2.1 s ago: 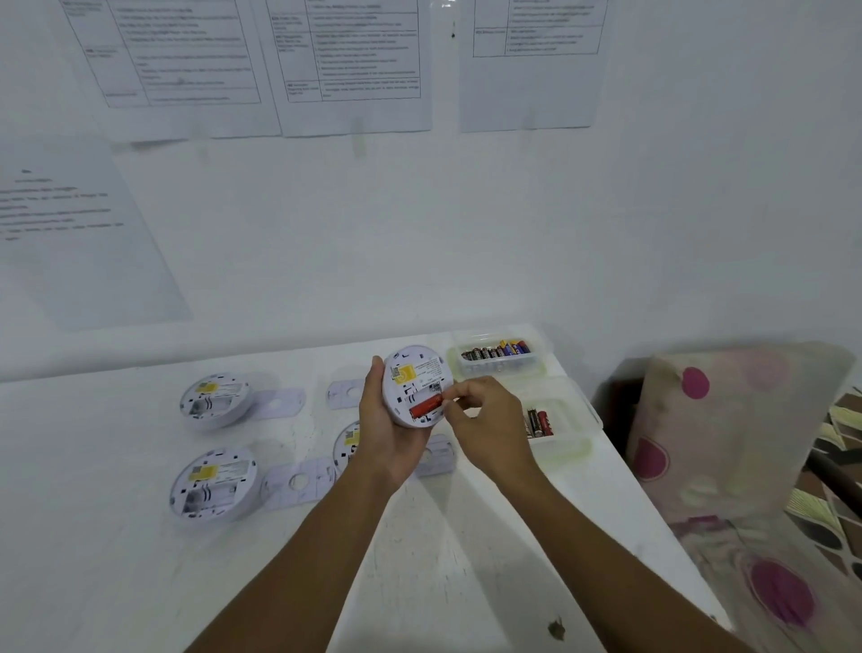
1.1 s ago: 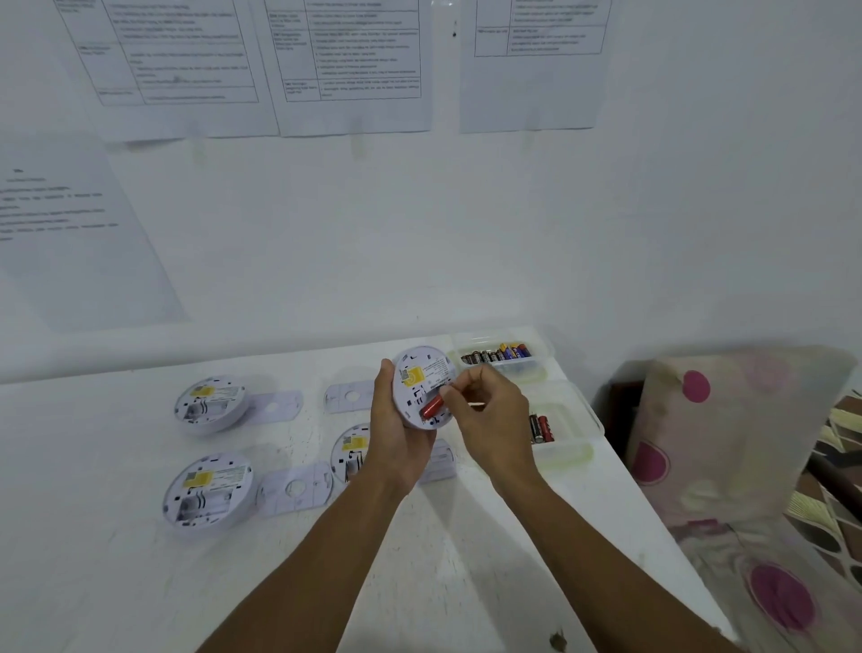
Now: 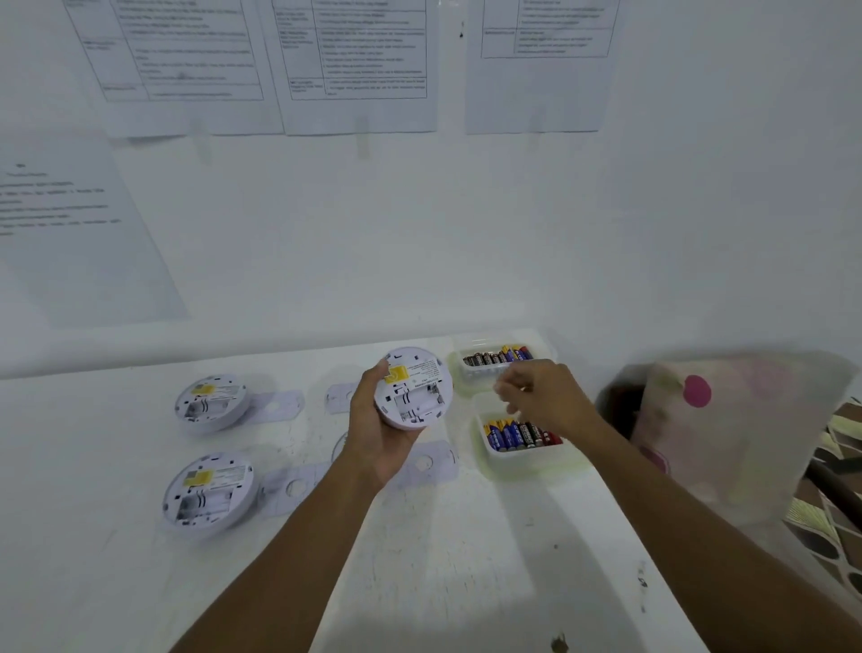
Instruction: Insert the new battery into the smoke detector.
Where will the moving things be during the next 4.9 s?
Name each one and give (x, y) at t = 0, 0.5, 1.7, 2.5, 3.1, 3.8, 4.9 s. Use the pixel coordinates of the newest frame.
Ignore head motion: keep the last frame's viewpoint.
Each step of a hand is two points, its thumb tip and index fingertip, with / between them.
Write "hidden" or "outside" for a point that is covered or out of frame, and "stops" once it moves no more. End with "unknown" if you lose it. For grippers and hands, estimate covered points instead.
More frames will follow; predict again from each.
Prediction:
white round smoke detector: (412, 388) (335, 366) (319, 388) (307, 390) stops
white round smoke detector: hidden hidden hidden (421, 383) (368, 354) (324, 359) (316, 363)
white plastic cover plate: hidden hidden hidden hidden (376, 351) (361, 347) (399, 386)
left hand: (394, 362)/(421, 358) (347, 395)/(317, 337) (321, 414)/(297, 364) (429, 399)/(417, 363) (352, 328)/(390, 331) (298, 334)/(337, 335) (285, 342)/(325, 337)
right hand: (500, 385)/(498, 391) (361, 359)/(367, 358) (371, 399)/(362, 387) (465, 380)/(439, 379) (363, 364)/(379, 337) (381, 343)/(372, 339) (406, 370)/(395, 361)

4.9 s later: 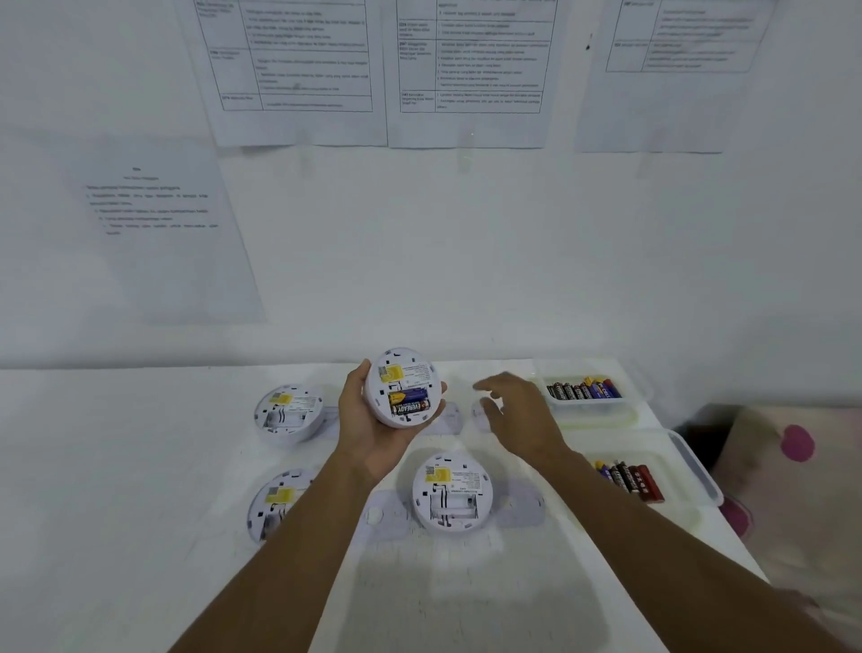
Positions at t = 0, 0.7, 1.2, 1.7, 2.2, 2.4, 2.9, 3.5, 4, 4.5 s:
white round smoke detector: (403, 386) (442, 411) (468, 422) (517, 434) (531, 435) (531, 432) (522, 432) (521, 429) (519, 429) (500, 415)
blue and yellow battery: (407, 394) (454, 427) (505, 417) (661, 479) stops
black battery: (411, 407) (445, 426) (473, 443) (518, 454) (531, 455) (536, 452) (524, 452) (637, 463) (639, 478) (639, 478)
left hand: (375, 363)/(411, 358) (417, 387)/(459, 389) (438, 394)/(481, 393) (490, 403)/(520, 398) (501, 400)/(533, 398) (502, 398)/(537, 397) (493, 403)/(525, 397) (494, 401)/(520, 393) (491, 398)/(517, 395) (470, 384)/(506, 387)
right hand: (489, 399)/(477, 388) (446, 439)/(458, 425) (501, 422)/(503, 419) (649, 458)/(653, 457) (630, 439)/(623, 440) (574, 458)/(570, 457) (555, 442)/(554, 457) (643, 455)/(648, 451) (623, 430)/(623, 434) (536, 412)/(539, 412)

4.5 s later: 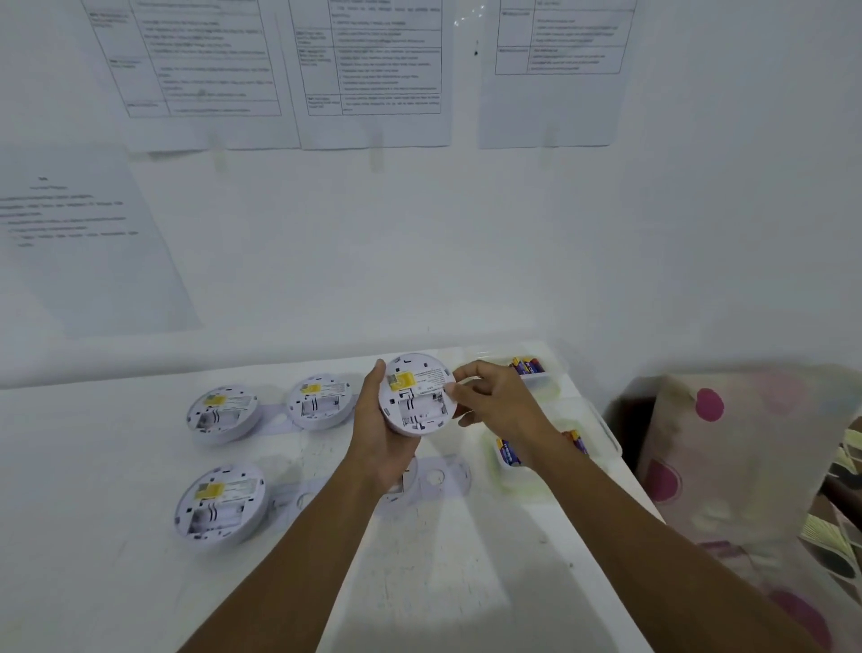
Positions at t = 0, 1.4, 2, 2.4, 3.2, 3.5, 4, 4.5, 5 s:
white round smoke detector: (418, 393) (432, 364) (430, 359) (419, 356) (428, 351) (424, 351) stops
blue and yellow battery: hidden (523, 370) (452, 361) (427, 370) (435, 368) (431, 367) (428, 370) stops
left hand: (387, 366)/(424, 367) (409, 338)/(441, 339) (398, 332)/(437, 333) (385, 333)/(422, 331) (400, 326)/(431, 327) (397, 328)/(429, 326) (396, 332)/(427, 329) stops
right hand: (449, 387)/(453, 387) (519, 367)/(517, 367) (461, 347)/(462, 348) (444, 372)/(440, 365) (539, 362)/(528, 354) (540, 358)/(534, 359) (539, 359)/(536, 353) (539, 367)/(528, 368) (537, 367)/(525, 368)

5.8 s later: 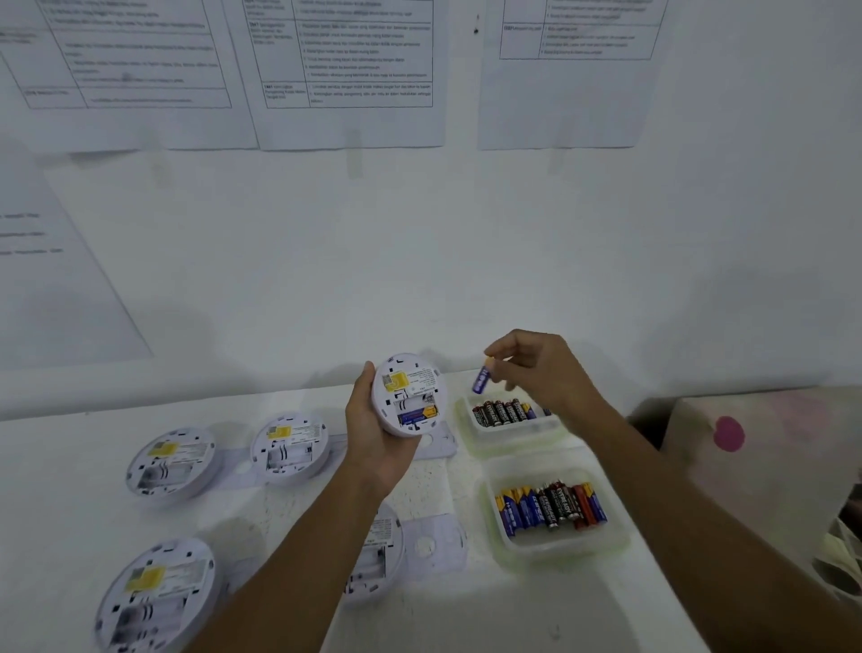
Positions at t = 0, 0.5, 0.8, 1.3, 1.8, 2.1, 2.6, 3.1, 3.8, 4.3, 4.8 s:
white round smoke detector: (408, 394) (411, 409) (406, 416) (335, 416) (308, 432) (315, 429) (332, 439) (340, 442) (332, 451) (324, 446) (375, 414)
white plastic cover plate: (438, 443) (438, 443) (438, 443) (438, 443) (405, 449) (394, 433) (343, 438) (344, 440) (336, 447) (328, 440) hidden
blue and yellow battery: (418, 415) (414, 433) (411, 447) (344, 442) (312, 457) (318, 456) (334, 468) hidden hidden hidden hidden
blue and yellow battery: (483, 376) (443, 408) (415, 431) (338, 430) (307, 444) (313, 443) (326, 458) hidden hidden hidden hidden
left hand: (375, 368)/(413, 360) (381, 382)/(427, 384) (366, 388)/(414, 386) (289, 393)/(337, 380) (259, 409)/(305, 396) (267, 405)/(313, 394) (288, 413)/(350, 406) (291, 417)/(353, 409) (293, 424)/(350, 414) (285, 415)/(345, 410) (342, 428)/(355, 415)
right hand: (490, 365)/(488, 359) (408, 434)/(398, 430) (388, 438)/(444, 365) (408, 433)/(399, 414) (401, 469)/(398, 427) (382, 411)/(392, 416) (322, 431)/(322, 423) (319, 466)/(339, 407) (298, 438)/(340, 430) (305, 423)/(338, 433) (400, 409)/(383, 402)

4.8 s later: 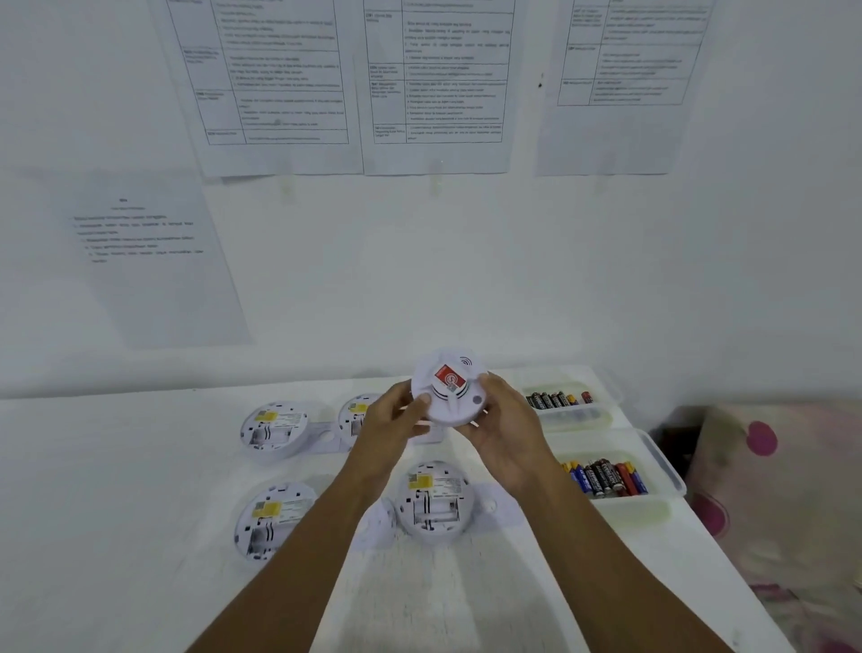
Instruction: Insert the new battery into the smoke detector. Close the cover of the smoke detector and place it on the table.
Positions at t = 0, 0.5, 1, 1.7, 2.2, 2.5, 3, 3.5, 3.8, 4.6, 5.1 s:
white round smoke detector: (360, 419) (360, 419) (360, 419) (377, 412) (411, 393) (446, 383) (491, 388) (486, 387) (472, 385) (461, 383) (476, 379)
white round smoke detector: (450, 386) (455, 404) (462, 413) (465, 414) (476, 419) (485, 422) stops
blue and yellow battery: (572, 399) (572, 399) (572, 399) (572, 399) (572, 399) (572, 399) (572, 399) (572, 389) (513, 377) (468, 402) (482, 399)
left hand: (428, 393)/(435, 385) (433, 401)/(441, 385) (412, 393)/(409, 378) (397, 436)/(361, 382) (417, 390)/(386, 357) (409, 358)/(456, 365) (461, 360)/(500, 368) (457, 363)/(493, 368) (442, 363)/(477, 362) (424, 357)/(467, 360) (443, 354)/(482, 358)
right hand: (476, 378)/(460, 374) (456, 415)/(468, 368) (457, 445)/(471, 392) (463, 436)/(469, 402) (440, 398)/(439, 383) (475, 378)/(476, 372) (583, 396)/(576, 388) (571, 382)/(569, 378) (518, 373)/(524, 367) (505, 410)/(486, 395) (571, 393)/(567, 381)

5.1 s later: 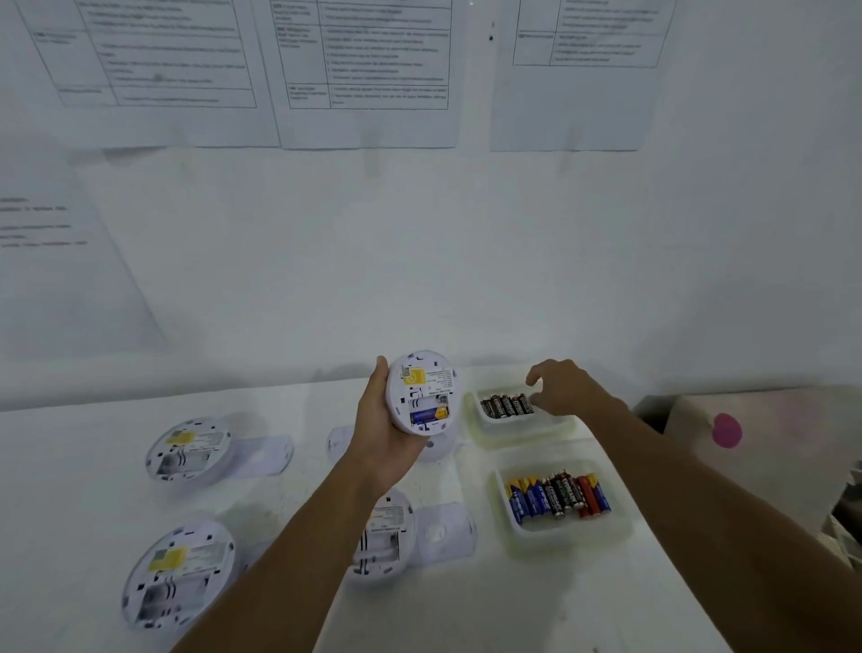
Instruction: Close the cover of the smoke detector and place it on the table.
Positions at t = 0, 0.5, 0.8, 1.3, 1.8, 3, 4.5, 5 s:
white round smoke detector: (422, 392) (416, 394) (411, 392) (403, 412) (348, 432) (253, 420) (294, 462) (310, 428)
white plastic cover plate: (341, 442) (341, 442) (341, 442) (341, 442) hidden (350, 420) hidden hidden
blue and yellow battery: (428, 415) (421, 416) (418, 416) (403, 441) (350, 468) (259, 443) hidden hidden
black battery with red end: (525, 404) (527, 403) (525, 386) (407, 429) (352, 451) (255, 431) hidden hidden
left hand: (384, 363)/(431, 366) (378, 367)/(424, 365) (374, 364)/(420, 363) (363, 382)/(418, 384) (293, 404)/(359, 399) (199, 400)/(260, 387) (207, 407)/(314, 397) (314, 465)/(292, 399)
right hand: (532, 396)/(528, 382) (535, 407)/(528, 401) (525, 380)/(525, 370) (417, 434)/(403, 421) (320, 467)/(413, 367) (354, 422)/(349, 414) (303, 420)/(319, 400) (327, 443)/(339, 403)

